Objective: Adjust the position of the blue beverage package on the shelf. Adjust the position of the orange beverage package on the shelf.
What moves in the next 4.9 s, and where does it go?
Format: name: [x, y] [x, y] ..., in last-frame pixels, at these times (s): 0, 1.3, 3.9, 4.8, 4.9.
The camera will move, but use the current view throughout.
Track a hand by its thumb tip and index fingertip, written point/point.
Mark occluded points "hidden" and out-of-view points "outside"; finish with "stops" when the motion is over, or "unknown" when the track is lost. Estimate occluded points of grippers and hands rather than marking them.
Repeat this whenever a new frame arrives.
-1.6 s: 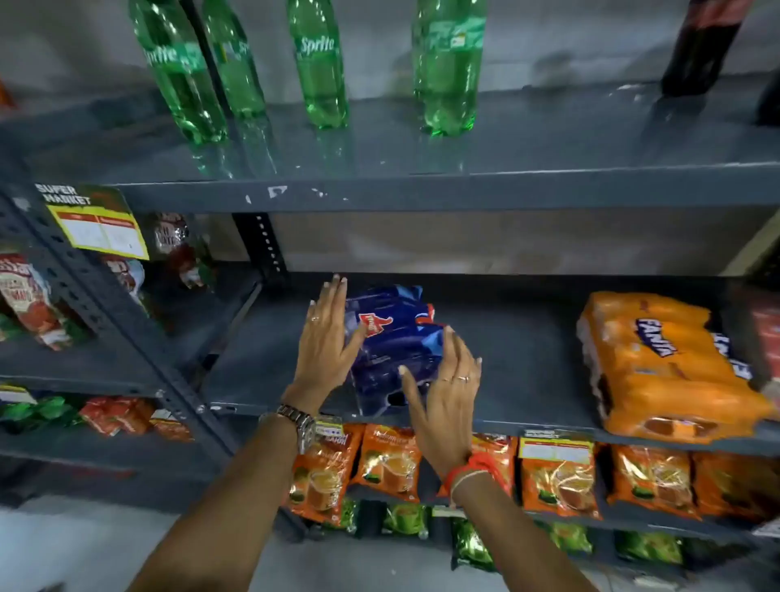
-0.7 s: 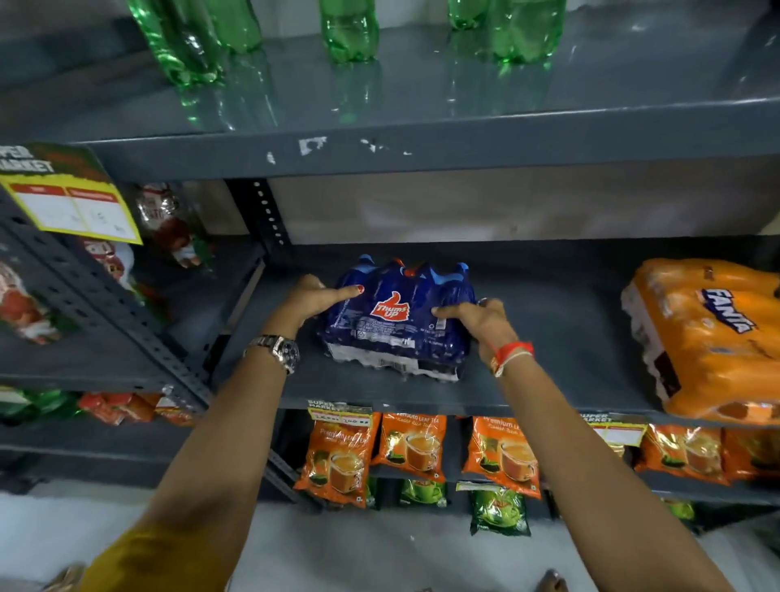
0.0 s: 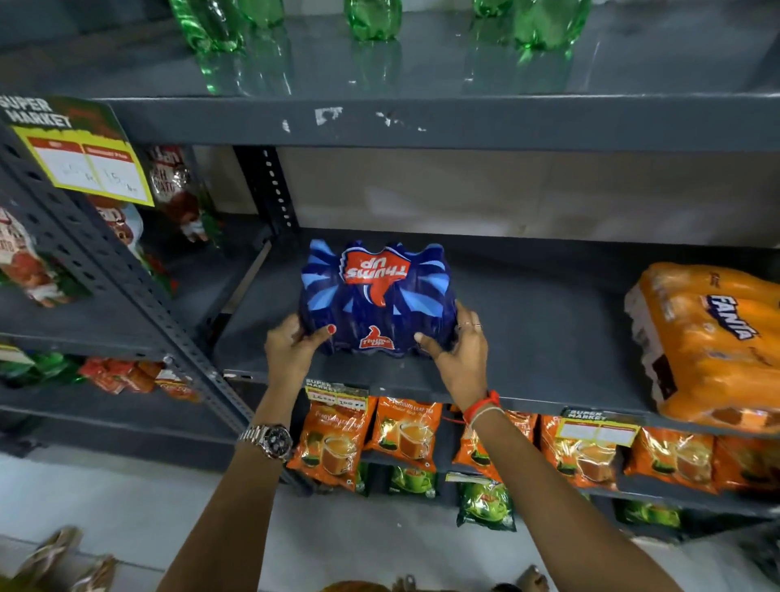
blue Thums Up bottle pack: [377, 298] [349, 286] [383, 312] stops
orange Fanta bottle pack: [713, 345] [713, 345] [660, 305] [641, 311] [637, 310]
left hand: [331, 331]/[317, 321] [275, 305]/[271, 300] [651, 291]/[634, 287] [721, 383]/[638, 336] [700, 358]/[616, 318]
right hand: [412, 334]/[440, 304] [396, 298]/[403, 277] [729, 344]/[743, 337] [743, 280]/[711, 283] [748, 296]/[714, 296]

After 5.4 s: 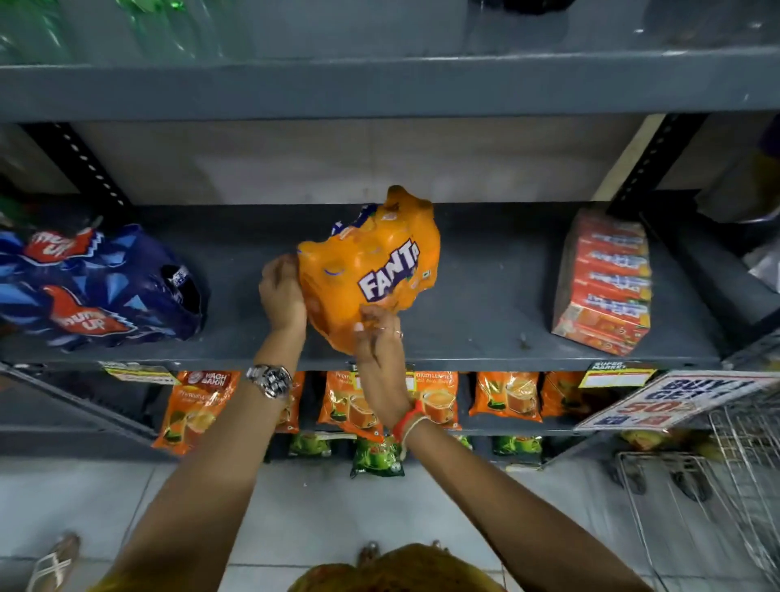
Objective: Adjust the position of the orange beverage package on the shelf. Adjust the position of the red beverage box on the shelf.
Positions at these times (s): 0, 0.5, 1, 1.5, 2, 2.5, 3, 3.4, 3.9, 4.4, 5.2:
red Maaza juice carton pack: [603, 282] [603, 282] [603, 282] [608, 276] [594, 269] [561, 264] [547, 270] [554, 275] [580, 277] [571, 273] [600, 303]
left hand: [287, 264]/[298, 262] [341, 300]/[304, 293] [302, 295]/[295, 280] [401, 301]/[363, 274] [552, 285]/[532, 252] [532, 228]/[503, 245] [530, 288]/[509, 267] [573, 315]/[547, 299] [581, 279]/[576, 265] [565, 291]/[543, 283] [566, 305]/[575, 310]
right hand: [370, 338]/[346, 336] [418, 219]/[433, 223] [414, 262]/[425, 264] [560, 295]/[628, 323] [580, 306]/[655, 302] [644, 316]/[642, 257] [627, 313]/[642, 254] [658, 254]/[650, 242] [642, 331]/[626, 323] [666, 242]/[679, 241] [714, 295]/[713, 307]

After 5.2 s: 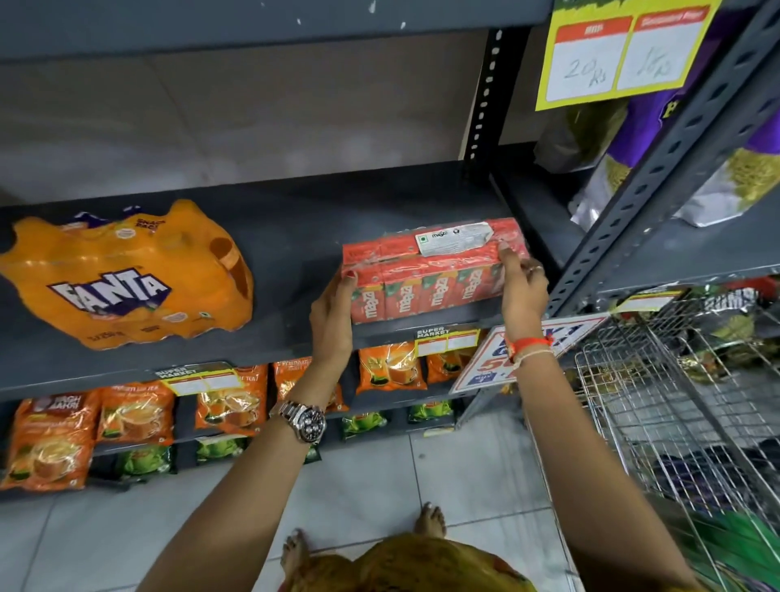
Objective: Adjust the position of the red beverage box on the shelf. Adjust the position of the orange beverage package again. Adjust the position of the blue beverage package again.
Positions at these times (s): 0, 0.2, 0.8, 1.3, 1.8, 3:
orange Fanta bottle pack: [128, 276] [128, 276] [128, 276] [128, 276] [117, 281] [86, 308]
left hand: [356, 278]/[368, 283] [359, 282]/[366, 288] [340, 299]/[320, 272] [29, 351]/[14, 339] [40, 314]/[71, 300] outside
right hand: [506, 249]/[510, 261] [507, 253]/[512, 265] [514, 295]/[516, 291] [250, 305]/[257, 294] [176, 272]/[217, 267] outside

